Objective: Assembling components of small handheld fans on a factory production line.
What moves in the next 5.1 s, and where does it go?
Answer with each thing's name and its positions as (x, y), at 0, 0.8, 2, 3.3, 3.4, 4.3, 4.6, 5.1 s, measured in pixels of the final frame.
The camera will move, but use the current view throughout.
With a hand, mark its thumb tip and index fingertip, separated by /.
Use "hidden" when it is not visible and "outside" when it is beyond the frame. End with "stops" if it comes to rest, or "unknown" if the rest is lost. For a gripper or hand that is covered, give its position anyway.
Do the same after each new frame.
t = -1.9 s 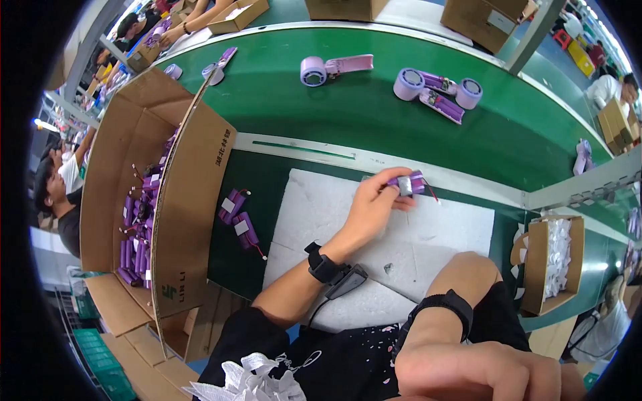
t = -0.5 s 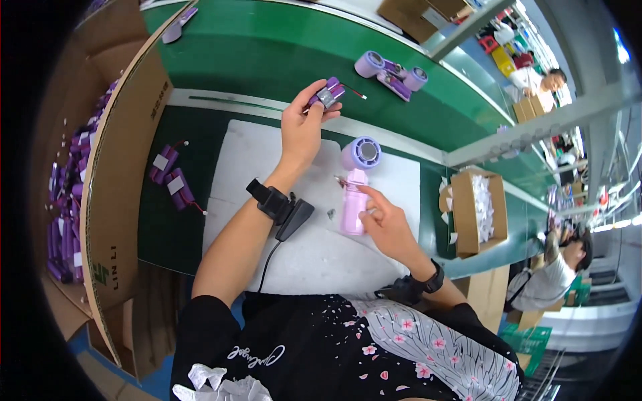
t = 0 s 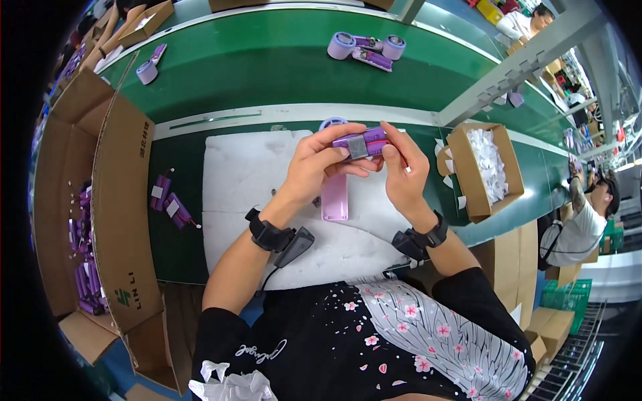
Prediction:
purple battery pack with wires: (361, 144) (368, 175) (372, 181) stops
lilac handheld fan with open handle: (335, 180) (334, 168) (357, 162) stops
left hand: (342, 151)/(361, 126) (320, 187)/(323, 154) (336, 186)/(343, 169) (344, 173)/(342, 172) (344, 172)/(343, 172) (339, 173)/(344, 151) (336, 179)/(340, 159) (337, 172)/(349, 154)
right hand: (383, 144)/(380, 127) (354, 163)/(353, 170) (354, 178)/(353, 170) (354, 182)/(355, 173) (355, 181)/(355, 172) (356, 178)/(354, 173) (356, 178)/(355, 173) (356, 171)/(355, 158)

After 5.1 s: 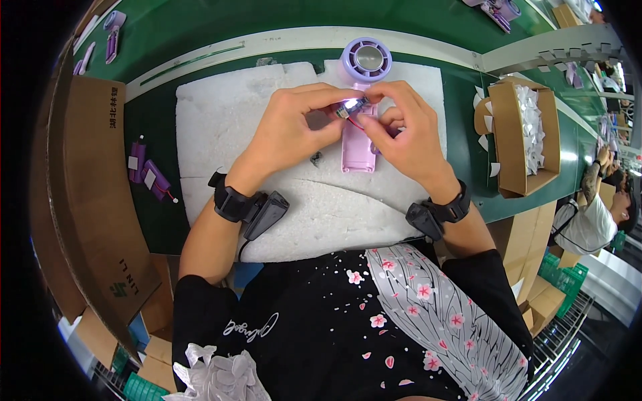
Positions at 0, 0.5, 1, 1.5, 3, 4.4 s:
purple battery pack with wires: (386, 136) (379, 146) (377, 144) (384, 148) (392, 152) (409, 121)
left hand: (337, 120)/(354, 97) (340, 115)/(352, 97) (340, 112)/(354, 98) (354, 122)/(363, 93) (347, 118)/(372, 103) (348, 117)/(359, 92)
right hand: (362, 120)/(361, 104) (363, 116)/(364, 92) (364, 114)/(364, 90) (375, 115)/(374, 99) (375, 134)/(385, 114) (445, 125)/(381, 97)

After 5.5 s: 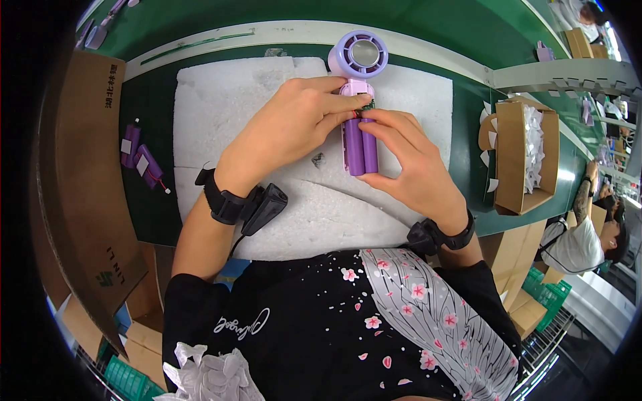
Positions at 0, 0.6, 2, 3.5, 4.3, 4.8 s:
purple battery pack with wires: (361, 146) (360, 140) (375, 150) outside stops
lilac handheld fan with open handle: (358, 100) (358, 98) (377, 111) outside stops
purple battery pack with wires: (147, 166) (147, 166) (147, 166) (159, 178) (367, 118) (358, 119)
white tape backing paper: (142, 164) (142, 164) (142, 164) (152, 172) (379, 118) (370, 125)
left hand: (348, 113)/(369, 95) (349, 116)/(365, 95) (373, 138)/(391, 104) (174, 176)/(180, 152) (331, 67)/(351, 70) (314, 77)/(328, 77)
right hand: (367, 171)/(364, 127) (366, 168)/(369, 135) (385, 143)/(386, 124) (380, 85)/(378, 52) (347, 124)/(341, 94) (339, 144)/(352, 106)

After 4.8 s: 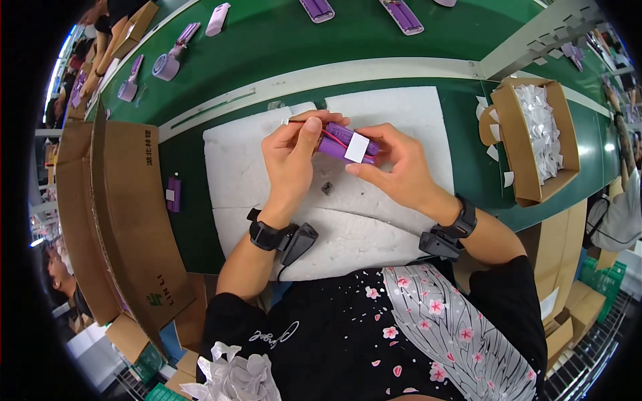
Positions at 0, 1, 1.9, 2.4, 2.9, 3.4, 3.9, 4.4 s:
purple battery pack with wires: (348, 144) (341, 161) (343, 141) (355, 151) (359, 148) (359, 148) (356, 149) (352, 148)
white tape backing paper: (357, 147) (344, 168) (354, 146) hidden hidden hidden hidden hidden
left hand: (314, 118)/(330, 115) (319, 122)/(332, 116) (341, 139)/(346, 101) (361, 156)/(363, 121) (366, 151)/(368, 126) (367, 151)/(367, 124) (362, 152)/(363, 122) (368, 160)/(361, 122)
right hand: (351, 170)/(357, 135) (356, 180)/(348, 144) (367, 153)/(364, 134) (364, 165)/(367, 166) (370, 161)/(369, 165) (366, 163)/(366, 164) stops

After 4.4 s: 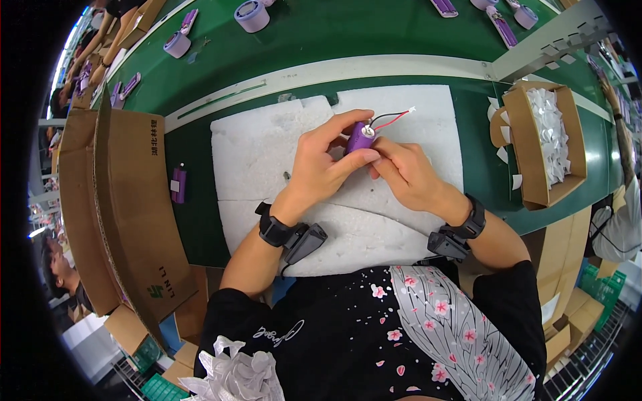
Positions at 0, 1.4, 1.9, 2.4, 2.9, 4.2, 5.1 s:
purple battery pack with wires: (359, 142) (304, 124) (299, 132) (359, 164) (372, 127) stops
left hand: (375, 155)/(369, 116) (280, 100)/(311, 88) (279, 104)/(313, 97) (343, 117)/(372, 119) (352, 131)/(365, 109) (374, 157)/(372, 118) (348, 138)/(368, 113)
right hand: (376, 159)/(370, 159) (453, 92)/(446, 98) (426, 89)/(423, 75) (377, 149)/(368, 130) (398, 116)/(383, 107) stops

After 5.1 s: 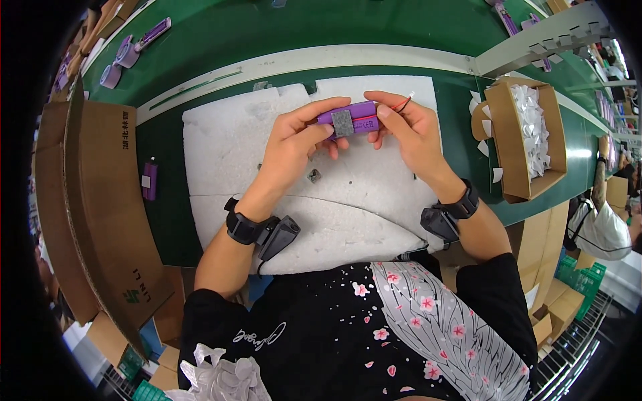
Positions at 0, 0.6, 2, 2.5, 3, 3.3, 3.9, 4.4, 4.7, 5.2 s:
purple battery pack with wires: (349, 120) (349, 123) (347, 130) (347, 130) (348, 129) (346, 131) (345, 132) (349, 125) (346, 125) (346, 138)
left hand: (327, 128)/(347, 103) (328, 130)/(349, 106) (355, 151)/(353, 114) (358, 151)/(354, 115) (361, 148)/(353, 117) (357, 149)/(352, 117) (353, 146)/(350, 118) (355, 143)/(355, 112) (353, 140)/(354, 112) (358, 158)/(357, 121)
right hand: (382, 109)/(364, 96) (381, 113)/(366, 99) (371, 122)/(358, 104) (362, 135)/(355, 107) (363, 138)/(355, 109) (363, 139)/(355, 109) (362, 141)/(355, 112) (365, 137)/(357, 108) (363, 136)/(356, 108) (362, 132)/(357, 116)

